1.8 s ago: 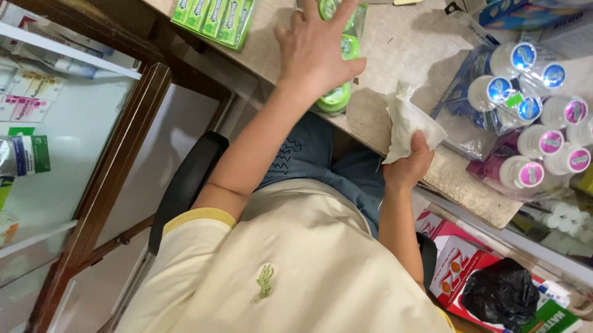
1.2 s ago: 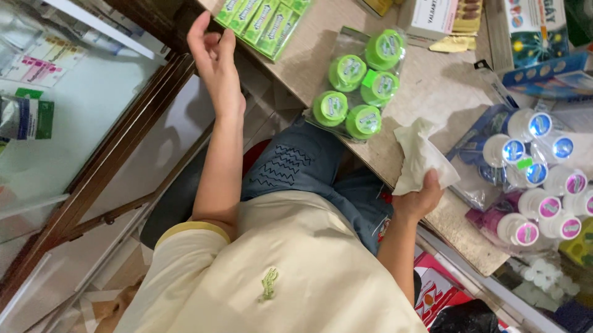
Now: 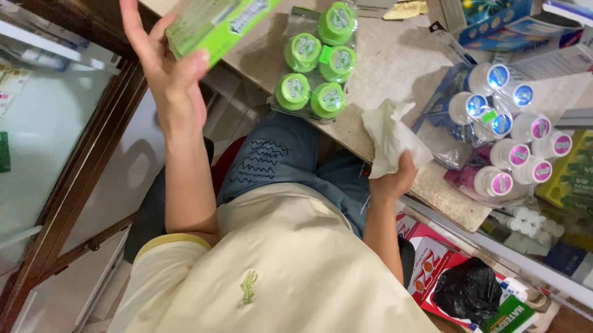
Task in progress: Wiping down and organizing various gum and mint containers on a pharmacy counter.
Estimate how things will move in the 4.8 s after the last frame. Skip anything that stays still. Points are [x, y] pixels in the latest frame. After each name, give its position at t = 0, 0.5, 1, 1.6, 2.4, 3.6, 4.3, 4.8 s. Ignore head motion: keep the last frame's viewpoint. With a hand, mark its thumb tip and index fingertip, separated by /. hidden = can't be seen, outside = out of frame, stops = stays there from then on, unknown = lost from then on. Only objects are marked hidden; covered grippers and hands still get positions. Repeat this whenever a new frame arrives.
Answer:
flat green Doublemint gum box: [221, 26] [403, 100] [388, 84] [375, 80] [380, 73] [365, 88] [398, 69] [402, 72]
wrapped tray of green gum bottles: [318, 63] [318, 63] [318, 63] [222, 27] [208, 24] stops
white tissue wipe: [393, 137] [410, 187] [406, 185] [404, 182] [414, 104] [397, 60] [353, 69] [359, 76]
left hand: [206, 64]/[129, 7] [403, 139]/[365, 69] [393, 152]/[383, 87] [320, 71]/[290, 16] [369, 140]/[346, 76] [357, 134]/[333, 77] [356, 128]/[326, 76] [358, 128]/[328, 76]
right hand: [406, 155]/[403, 134] [428, 210]/[419, 173] [422, 205]/[413, 172] [421, 200]/[413, 169] [413, 124]/[421, 95] [373, 77]/[383, 40] [346, 108]/[337, 76] [338, 106]/[339, 68]

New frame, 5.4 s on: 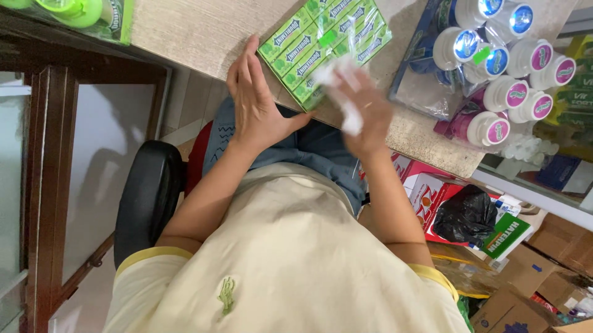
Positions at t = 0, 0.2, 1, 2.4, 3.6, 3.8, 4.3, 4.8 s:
flat green Doublemint gum box: [324, 46] [324, 49] [344, 47] [343, 41] [281, 62] [259, 77] [288, 53] [281, 59]
white tissue wipe: [343, 88] [383, 33] [381, 102] [291, 111] [330, 31] [290, 28] [224, 81] [312, 71]
left hand: [314, 109]/[251, 62] [313, 110]/[256, 62] [310, 119]/[306, 64] [288, 126]/[281, 98] [254, 107]/[218, 50] [254, 110]/[216, 51] [176, 75]/[225, 50] [231, 81]/[228, 49]
right hand: [337, 100]/[332, 80] [370, 64]/[375, 32] [418, 102]/[392, 70] [287, 139]/[280, 118] [338, 73]/[323, 26] [266, 92]/[262, 33] [229, 133]/[210, 75] [311, 97]/[295, 67]

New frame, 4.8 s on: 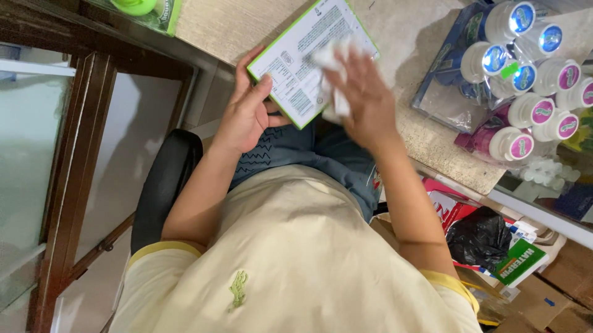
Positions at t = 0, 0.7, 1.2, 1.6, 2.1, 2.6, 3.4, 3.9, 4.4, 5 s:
flat green Doublemint gum box: [312, 60] [317, 61] [342, 46] [316, 81] [315, 80] [327, 84] [364, 109] [360, 120] [335, 122] [316, 102]
white tissue wipe: [338, 74] [325, 128] [422, 109] [427, 95] [401, 85] [367, 82] [407, 61] [348, 131] [415, 85] [405, 88]
left hand: [264, 76]/[262, 48] [264, 72]/[265, 46] [304, 92]/[304, 56] [282, 120]/[307, 118] [281, 111]/[282, 97] [335, 113]/[315, 84] [356, 138]/[343, 120] [307, 145]/[310, 122] [297, 139]/[301, 120] [279, 96]/[282, 72]
right hand: [334, 99]/[324, 69] [322, 141]/[313, 123] [448, 104]/[429, 72] [465, 104]/[442, 60] [447, 87]/[421, 49] [368, 118]/[369, 72] [422, 48]/[427, 16] [342, 130]/[339, 112] [397, 90]/[399, 74] [419, 70]/[404, 45]

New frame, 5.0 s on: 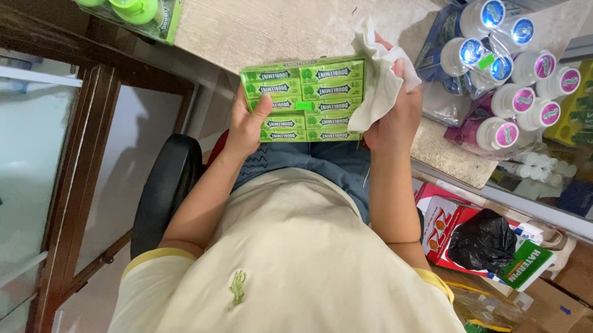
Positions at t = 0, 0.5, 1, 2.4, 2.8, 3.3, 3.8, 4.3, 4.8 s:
flat green Doublemint gum box: [304, 102] [280, 73] [284, 42] [288, 80] [285, 80] [288, 79] [298, 65] [298, 35] [293, 42]
white tissue wipe: [380, 79] [341, 135] [372, 104] [346, 49] stops
left hand: [269, 97]/[272, 76] [241, 67]/[257, 56] [249, 47]/[277, 43] [286, 30]/[305, 46] [286, 32]/[304, 45] [286, 32]/[302, 45] [274, 7]/[307, 33] [246, 11]/outside [247, 13]/outside
right hand: [397, 65]/[382, 43] [344, 147]/[343, 121] [376, 102]/[374, 83] [339, 113]/[342, 37] [331, 116]/[341, 39] [332, 114]/[341, 39] [313, 94]/[332, 49] [310, 67]/[332, 23] [302, 78]/[324, 34]

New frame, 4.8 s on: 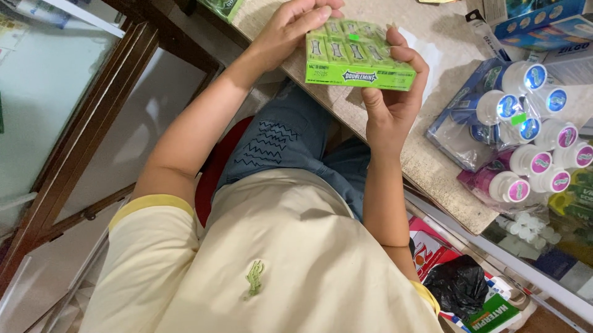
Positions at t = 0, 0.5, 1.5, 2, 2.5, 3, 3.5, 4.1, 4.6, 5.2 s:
flat green Doublemint gum box: [358, 56] [349, 51] [309, 37] [320, 55] [334, 60] [341, 53] [346, 40] [330, 37] [313, 51] [313, 51]
wrapped tray of green gum bottles: [222, 7] [222, 7] [222, 7] [222, 7] [222, 7] [222, 7] [222, 7] [222, 7] [222, 7] outside
left hand: [323, 17]/[340, 7] [320, 14]/[331, 2] outside [303, 13]/[298, 21] [296, 23]/[291, 33] [307, 102]/[333, 79] [327, 89]/[326, 55] [304, 78]/[312, 74] unknown
right hand: [363, 89]/[393, 56] [352, 95]/[386, 54] unknown

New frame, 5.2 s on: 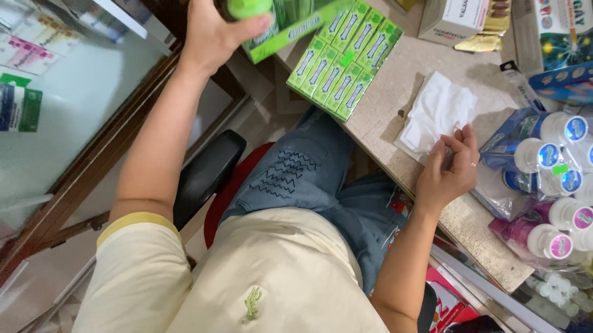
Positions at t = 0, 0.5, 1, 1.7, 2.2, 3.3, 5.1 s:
wrapped tray of green gum bottles: [283, 19] [388, 57] [428, 92] [417, 88] [379, 63] [372, 72] [263, 8]
left hand: [263, 26]/[253, 0] [306, 57]/outside [365, 51]/outside [351, 34]/[409, 1] outside [326, 7]/outside outside
right hand: [442, 143]/[446, 139] [411, 159]/[472, 99] [438, 167]/[471, 129] [430, 184]/[484, 148] [438, 171]/[462, 134] [456, 119]/[461, 103] [418, 152]/[419, 137]

